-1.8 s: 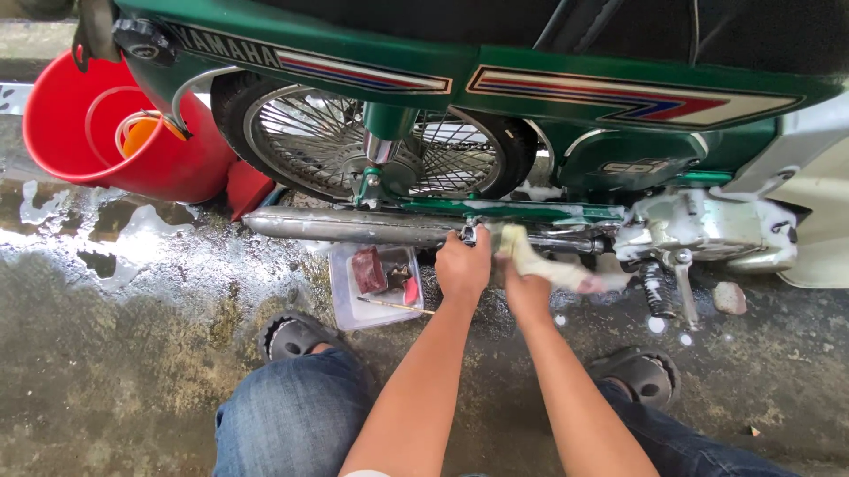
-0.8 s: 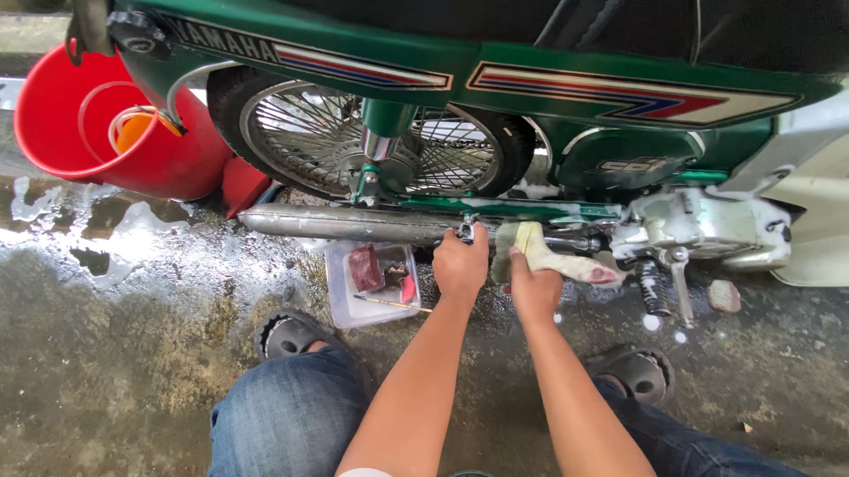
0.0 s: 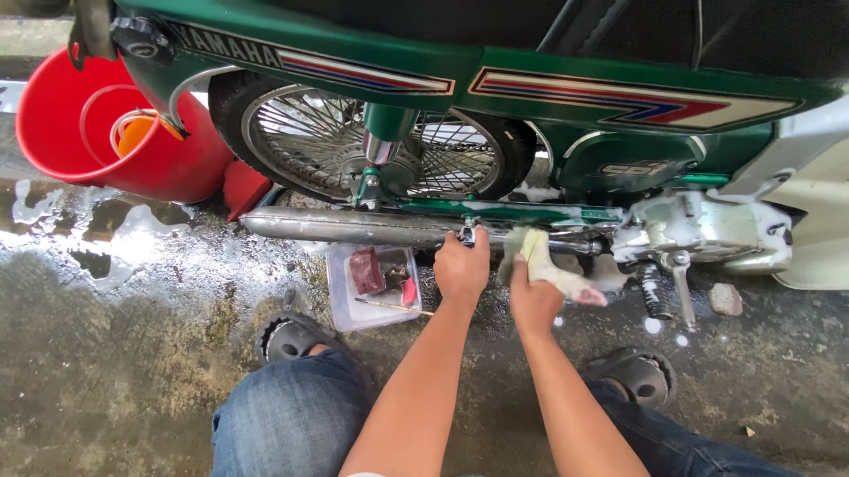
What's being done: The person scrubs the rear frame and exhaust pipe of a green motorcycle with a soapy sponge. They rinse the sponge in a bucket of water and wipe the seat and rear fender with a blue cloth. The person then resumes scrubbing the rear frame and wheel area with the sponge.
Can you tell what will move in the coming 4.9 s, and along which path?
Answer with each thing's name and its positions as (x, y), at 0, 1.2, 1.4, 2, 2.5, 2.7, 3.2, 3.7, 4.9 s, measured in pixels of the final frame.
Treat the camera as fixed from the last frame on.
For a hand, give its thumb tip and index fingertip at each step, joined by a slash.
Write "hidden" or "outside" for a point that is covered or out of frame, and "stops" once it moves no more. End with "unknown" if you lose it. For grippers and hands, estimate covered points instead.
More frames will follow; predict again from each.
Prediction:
cream-handled paintbrush with pink tip: (552, 272) (513, 275) (537, 278) (530, 264) (562, 266) (521, 263) (537, 259) (540, 262) (504, 265)
right hand: (515, 258)/(522, 286) (502, 247)/(515, 236) (524, 242)/(545, 238) (507, 240)/(528, 225) (528, 243)/(548, 229) (507, 241)/(519, 226) (512, 238)/(535, 224) (519, 243)/(544, 227) (476, 245)/(499, 222)

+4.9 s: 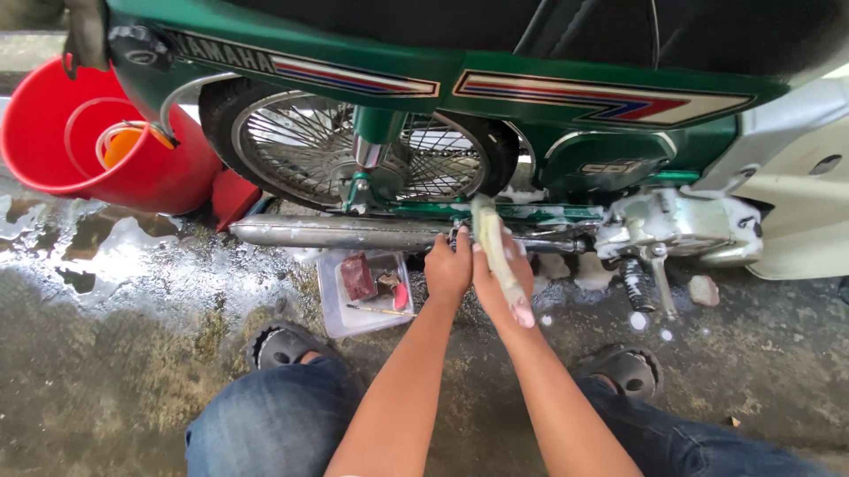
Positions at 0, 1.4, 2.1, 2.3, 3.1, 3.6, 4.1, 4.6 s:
cream-handled paintbrush with pink tip: (500, 262) (384, 267) (384, 267) (384, 267) hidden hidden hidden hidden
left hand: (463, 230)/(447, 238) (399, 290)/(402, 285) (491, 293)/(488, 283) (562, 271)/(551, 255) outside unknown
right hand: (472, 244)/(495, 221) (402, 298)/(397, 292) (508, 301)/(512, 279) (577, 290)/(578, 264) outside unknown

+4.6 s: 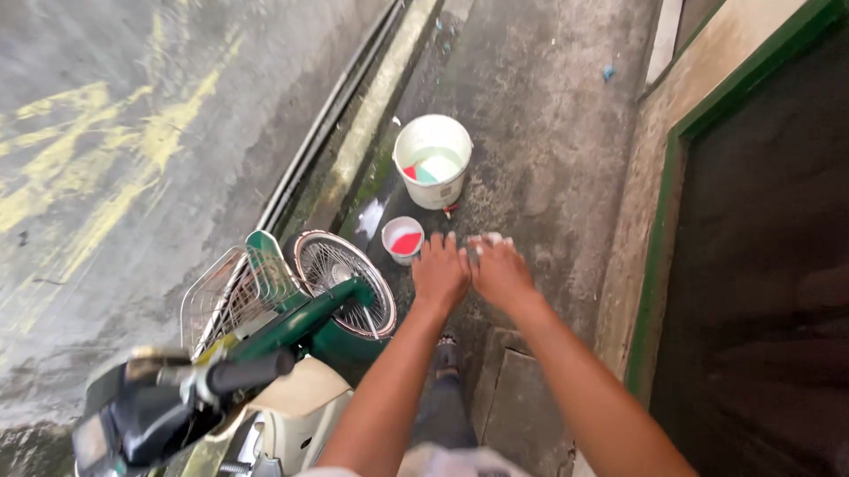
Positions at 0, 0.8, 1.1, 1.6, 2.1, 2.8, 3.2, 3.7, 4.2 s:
light blue plastic container: (426, 172) (426, 172) (426, 172) (426, 172) (426, 172) (426, 172) (435, 179) (440, 178) (446, 174)
left hand: (462, 254)/(450, 239) (436, 131)/(417, 116) (424, 67)/(416, 70) (419, 42)/(408, 49) (428, 101)/(417, 105) (442, 177)/(433, 180) (443, 175)/(437, 175) (437, 173)/(426, 173) (430, 176)/(430, 180)
right hand: (471, 261)/(471, 241) (469, 109)/(456, 106) (460, 74)/(446, 73) (441, 35)/(425, 37) (437, 94)/(425, 96) (434, 159)/(433, 158) (431, 153)/(433, 155) (441, 162)/(430, 161) (437, 154)/(434, 157)

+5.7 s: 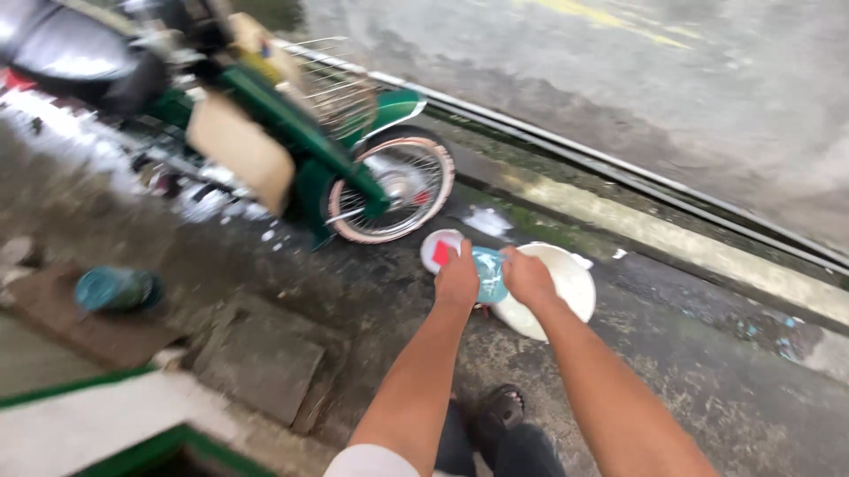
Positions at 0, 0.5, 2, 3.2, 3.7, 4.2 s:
light blue plastic container: (488, 276) (311, 339) outside outside outside outside
left hand: (463, 266)/(464, 243) (348, 287)/(337, 260) (45, 86)/(55, 69) (42, 79)/(51, 60) (87, 93)/(101, 82) (97, 99)/(112, 94)
right hand: (508, 264)/(505, 258) (385, 269)/(383, 260) (61, 61)/(72, 62) outside/(38, 46) (78, 107)/(117, 95) (94, 118)/(129, 112)

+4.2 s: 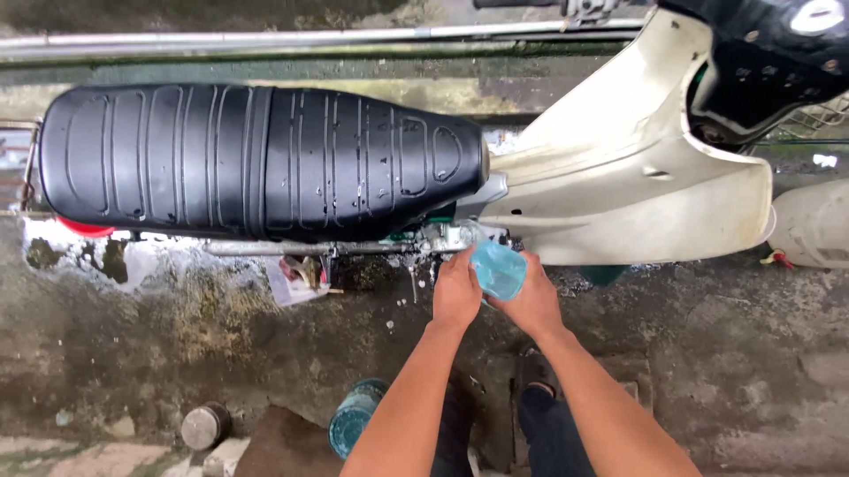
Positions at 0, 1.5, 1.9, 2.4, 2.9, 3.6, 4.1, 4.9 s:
light blue plastic container: (499, 270) (515, 285) (482, 282) (442, 287) (395, 297) (329, 290) (318, 291) (436, 303)
left hand: (470, 267)/(473, 247) (493, 272)/(491, 255) (459, 266)/(454, 251) (420, 274)/(419, 259) (373, 286)/(374, 271) (305, 285)/(302, 271) (294, 285)/(290, 273) (412, 290)/(408, 278)
right hand: (488, 295)/(520, 260) (500, 293)/(539, 276) (465, 289)/(505, 268) (425, 294)/(460, 271) (372, 303)/(407, 278) (301, 297)/(335, 258) (292, 296)/(325, 259) (424, 302)/(451, 276)

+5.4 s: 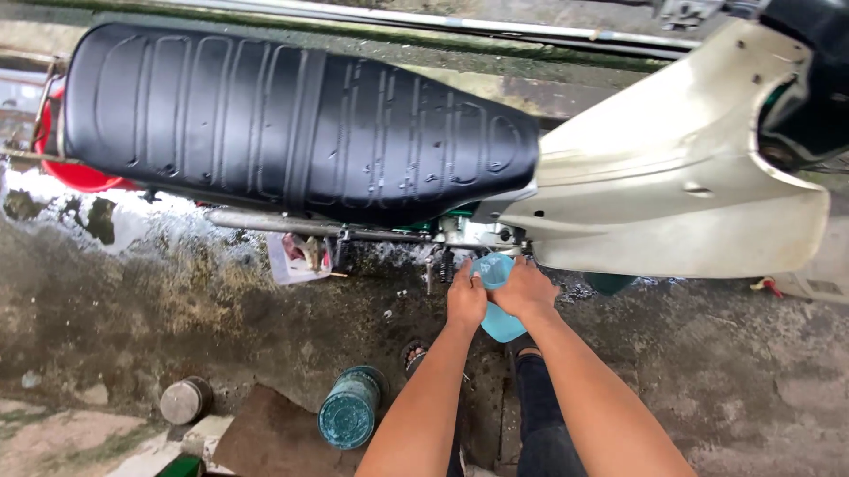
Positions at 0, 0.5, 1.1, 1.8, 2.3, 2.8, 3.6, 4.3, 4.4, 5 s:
light blue plastic container: (499, 293) (512, 291) (455, 287) (421, 289) (417, 288) (415, 282) (298, 271) (274, 255) (278, 255) (359, 270)
left hand: (473, 274)/(469, 261) (485, 268)/(480, 256) (422, 268)/(422, 259) (403, 271)/(391, 261) (397, 272)/(389, 260) (396, 270)/(385, 256) (261, 257)/(258, 252) (234, 244)/(236, 243) (241, 246)/(243, 246) (331, 250)/(328, 250)
right hand: (484, 288)/(520, 262) (500, 282)/(533, 259) (448, 285)/(464, 253) (414, 285)/(427, 257) (413, 283)/(423, 254) (418, 278)/(425, 246) (278, 271)/(307, 230) (237, 251)/(285, 214) (240, 252)/(287, 214) (324, 254)/(381, 230)

